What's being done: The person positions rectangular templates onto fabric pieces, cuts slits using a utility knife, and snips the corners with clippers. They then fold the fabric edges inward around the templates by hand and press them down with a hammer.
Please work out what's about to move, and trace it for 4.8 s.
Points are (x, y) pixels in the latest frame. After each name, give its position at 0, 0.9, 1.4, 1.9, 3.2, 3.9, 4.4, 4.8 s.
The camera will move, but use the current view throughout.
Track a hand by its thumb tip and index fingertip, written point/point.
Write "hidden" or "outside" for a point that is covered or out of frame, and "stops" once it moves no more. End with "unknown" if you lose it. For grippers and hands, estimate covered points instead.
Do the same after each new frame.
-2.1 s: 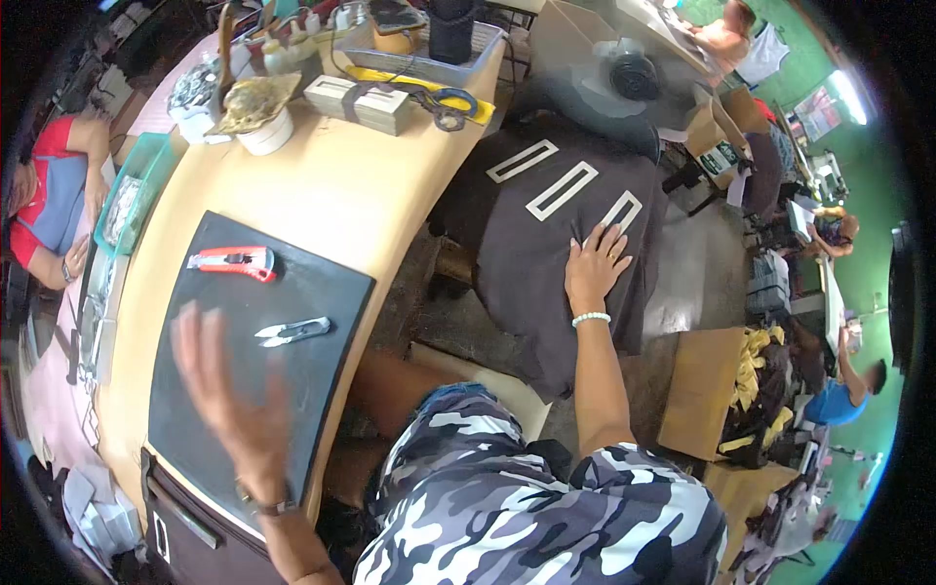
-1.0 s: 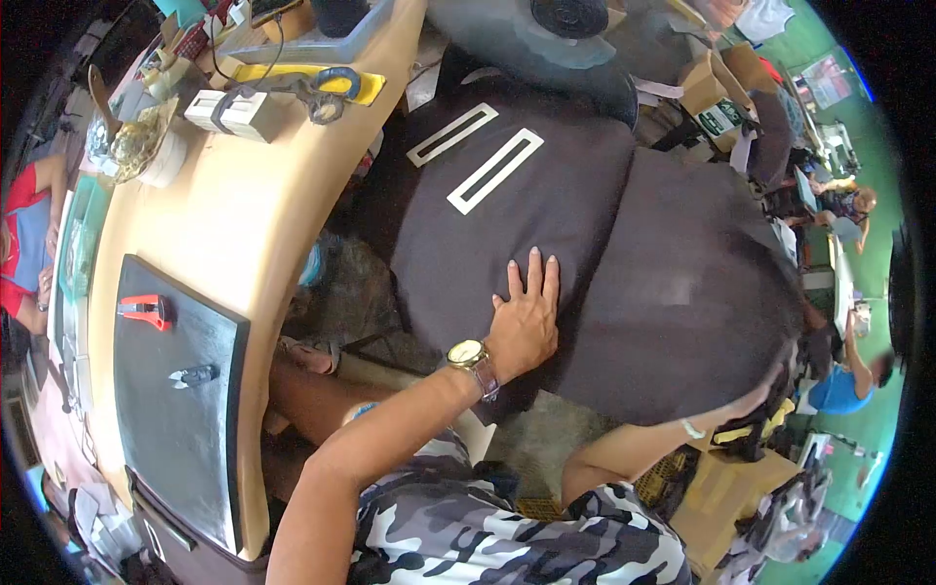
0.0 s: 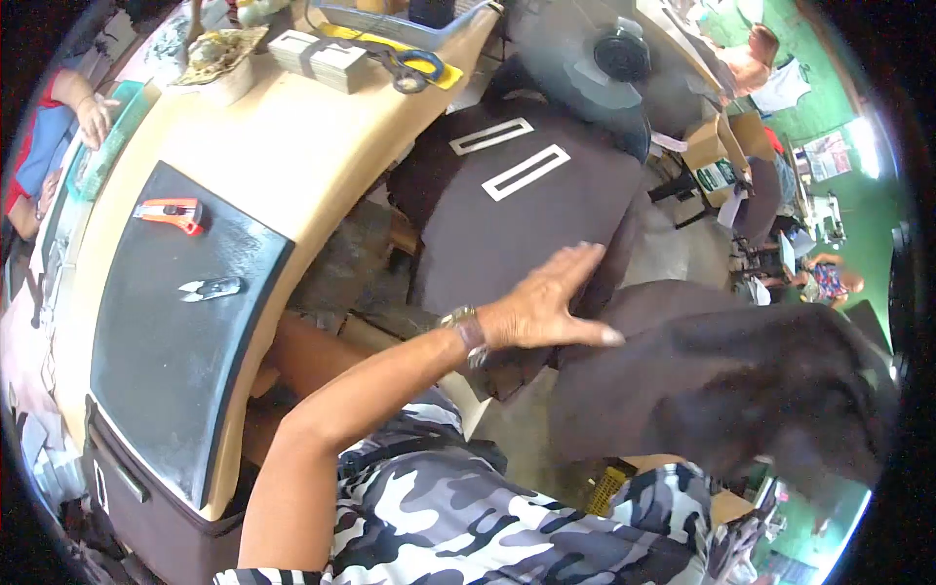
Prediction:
dark brown fabric piece with white rectangular template: (717, 380) hidden (143, 562) (129, 563) (133, 438) (134, 421) (125, 430) (132, 422)
black thread clippers: (211, 288) (211, 288) (211, 288) (211, 288) (211, 288) (165, 255) (183, 290) (164, 308)

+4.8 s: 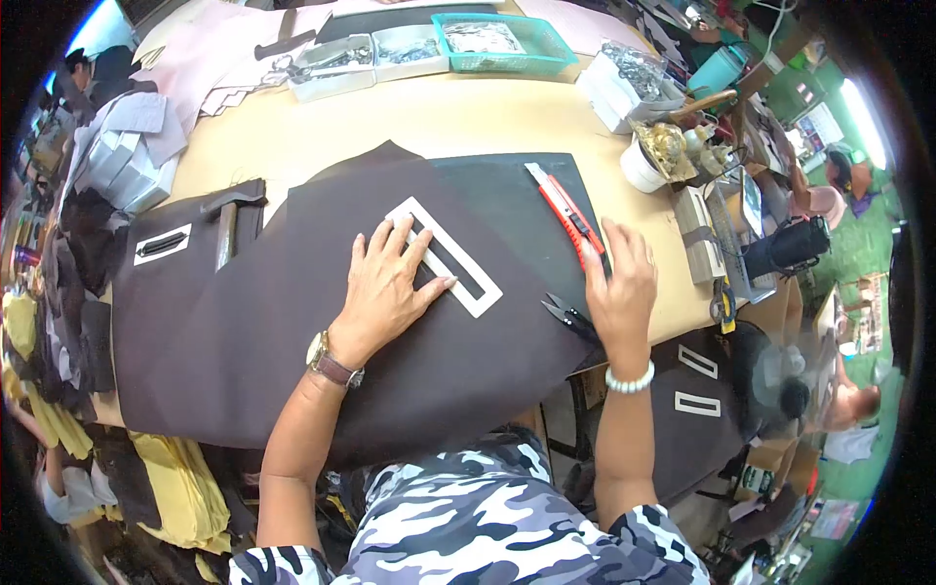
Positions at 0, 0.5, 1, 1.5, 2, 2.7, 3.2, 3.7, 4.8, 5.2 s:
dark brown fabric piece with white rectangular template: (344, 300) (317, 312) (312, 311) (306, 311) (305, 307) (305, 307) (308, 306) (338, 309) (364, 358) (377, 367)
red utility knife: (566, 212) (477, 238) (439, 245) (435, 240) (420, 226) (457, 273) (515, 312) (568, 201) (559, 200) (559, 200)
black thread clippers: (570, 317) (570, 317) (570, 317) (570, 317) (570, 317) (570, 317) (570, 317) (570, 317) (432, 290) (453, 329)
left hand: (446, 281)/(424, 231) (438, 280)/(381, 201) unknown
right hand: (587, 246)/(607, 221) (482, 264)/(474, 205) (464, 274)/(436, 223) (466, 264)/(435, 217) (439, 236)/(437, 222) (485, 286)/(453, 248) (532, 340)/(502, 293) (564, 210)/(573, 198) (435, 271)/(420, 266) (464, 310)/(447, 287)

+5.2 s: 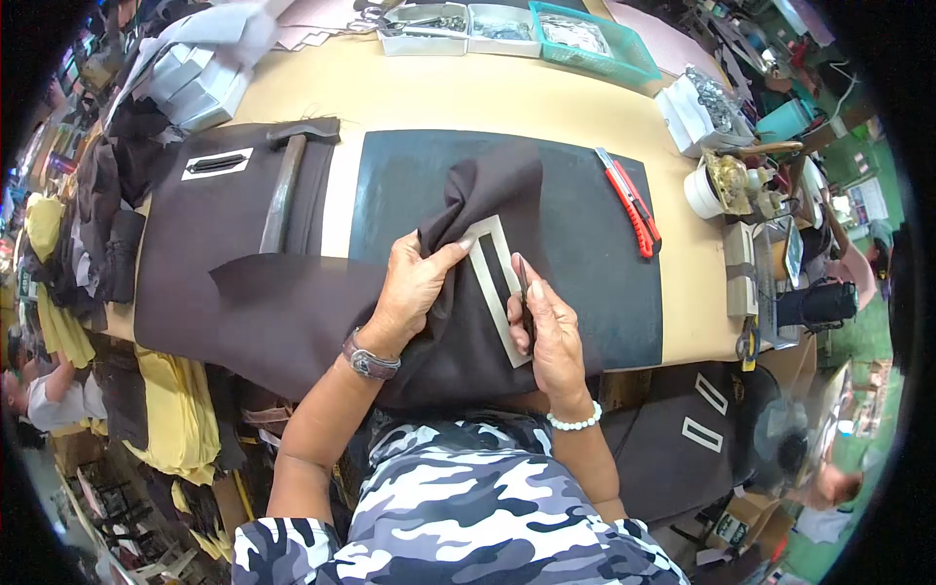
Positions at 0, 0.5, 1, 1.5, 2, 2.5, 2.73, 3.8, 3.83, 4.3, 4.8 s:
dark brown fabric piece with white rectangular template: (431, 322) (450, 322) (452, 324) (469, 319) (470, 275) (471, 267) (467, 272) (466, 337) (467, 336) (417, 322) (221, 250)
black thread clippers: (525, 297) (529, 302) (521, 307) (509, 307) (512, 292) (514, 294) (512, 295) (546, 265) (547, 262) (567, 335) (606, 283)
left hand: (469, 241)/(470, 228) (485, 256)/(492, 242) (483, 266)/(489, 248) (476, 266)/(479, 251) (481, 277)/(487, 260) (482, 271)/(487, 253) (485, 273)/(486, 252) (502, 300)/(511, 284) (502, 298)/(511, 281) (422, 236)/(394, 119) (84, 100)/(82, 94)
right hand: (533, 283)/(516, 259) (531, 278)/(532, 280) (520, 277)/(522, 280) (519, 306)/(519, 315) (522, 292)/(526, 297) (526, 292)/(525, 297) (525, 292)/(525, 297) (518, 275)/(523, 267) (523, 266)/(527, 258) (549, 338)/(550, 324) (604, 281)/(594, 260)

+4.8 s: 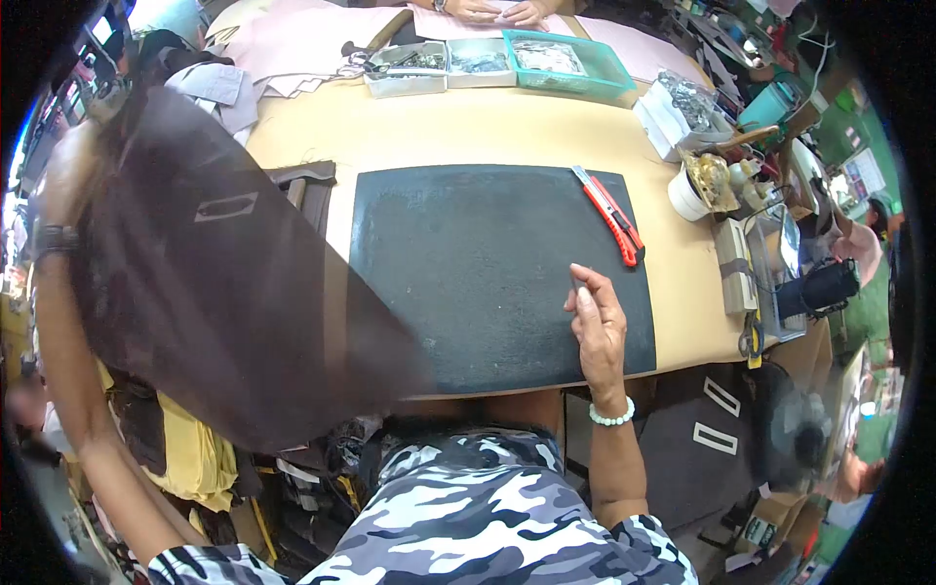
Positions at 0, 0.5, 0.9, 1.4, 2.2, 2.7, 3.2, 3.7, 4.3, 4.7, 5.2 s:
dark brown fabric piece with white rectangular template: (234, 285) (363, 282) (364, 294) (368, 281) (363, 289) (356, 289) (357, 296) (357, 295) (351, 295) (357, 293) (361, 297)
black thread clippers: (578, 292) (525, 326) (511, 320) (503, 313) (489, 325) (485, 316) (485, 310) (592, 299) (607, 313) stops
left hand: (101, 147)/(98, 141) (467, 249)/(468, 233) (460, 257)/(463, 257) (461, 269)/(470, 269) (453, 286)/(452, 276) (448, 287)/(441, 274) (453, 289)/(452, 276) (463, 270)/(459, 259) (475, 291)/(482, 278) (462, 268)/(474, 264) (363, 301)/(334, 274)
right hand: (577, 291)/(569, 273) (533, 309)/(518, 280) (515, 302)/(512, 297) (503, 294)/(509, 288) (496, 316)/(503, 309) (490, 305)/(500, 298) (491, 308)/(500, 301) (584, 297)/(593, 279) (493, 279)/(504, 273) (492, 295)/(497, 264) (513, 343)/(513, 307)

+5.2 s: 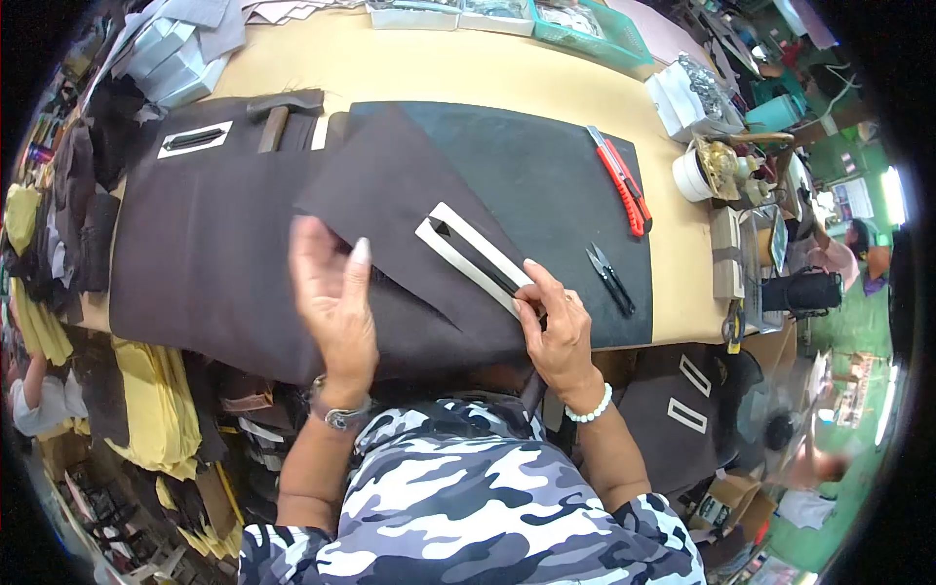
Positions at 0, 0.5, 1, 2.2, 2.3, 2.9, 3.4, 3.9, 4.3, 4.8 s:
dark brown fabric piece with white rectangular template: (351, 241) (358, 290) (367, 289) (366, 275) (368, 276) (365, 276) (338, 247) (376, 147) (473, 151) (466, 191)
left hand: (361, 246)/(325, 212) (476, 281)/(483, 273) (462, 276)/(474, 270) (431, 256)/(431, 242) (431, 256)/(431, 240) (422, 251)/(420, 221) (436, 290)/(441, 260) (492, 334)/(499, 311) (280, 252)/(291, 256) (472, 278)/(465, 265)
right hand: (521, 304)/(529, 265) (515, 303)/(522, 274) (527, 319)/(541, 279) (500, 281)/(531, 229) (494, 277)/(520, 222) (453, 247)/(469, 192) (430, 200)/(459, 131) outside (655, 185)/(672, 160) (511, 263)/(510, 241)

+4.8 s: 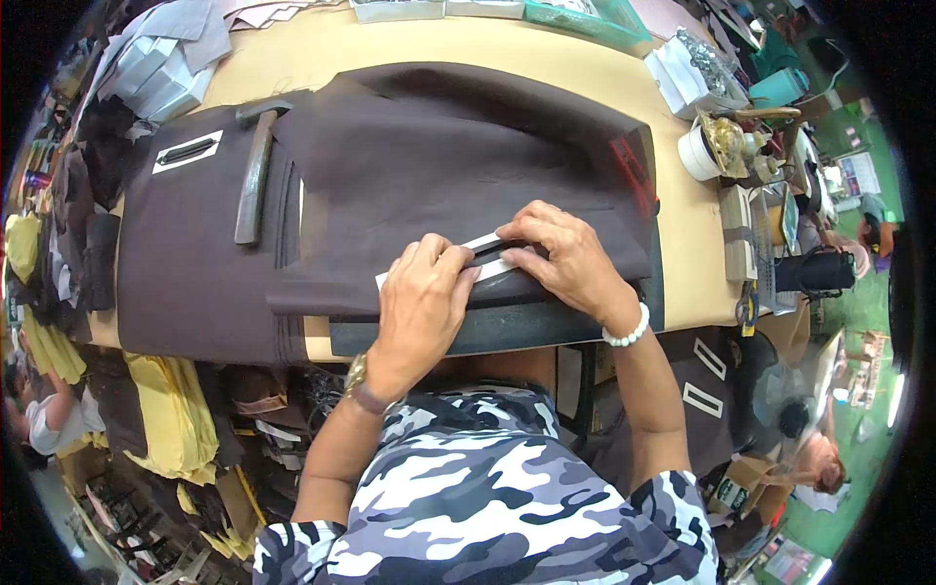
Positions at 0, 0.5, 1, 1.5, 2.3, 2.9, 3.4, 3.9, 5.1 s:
dark brown fabric piece with white rectangular template: (461, 183) (479, 180) (486, 188) (482, 190) (465, 189) (459, 191) (413, 148) (161, 306) (200, 401)
left hand: (473, 273)/(465, 261) (481, 267)/(475, 261) (466, 286)/(467, 272) (454, 292)/(453, 281) (404, 318)/(391, 303) (400, 334)/(379, 299) (223, 261)/(220, 248) (74, 431)/(64, 417) (143, 531)/(130, 524)
right hand: (513, 256)/(510, 233) (513, 268)/(508, 231) (526, 281)/(519, 265) (499, 256)/(506, 196) (420, 292)/(411, 235) (427, 311)/(417, 222) (383, 250)/(377, 195) (207, 389)/(201, 299) (286, 553)/(272, 540)

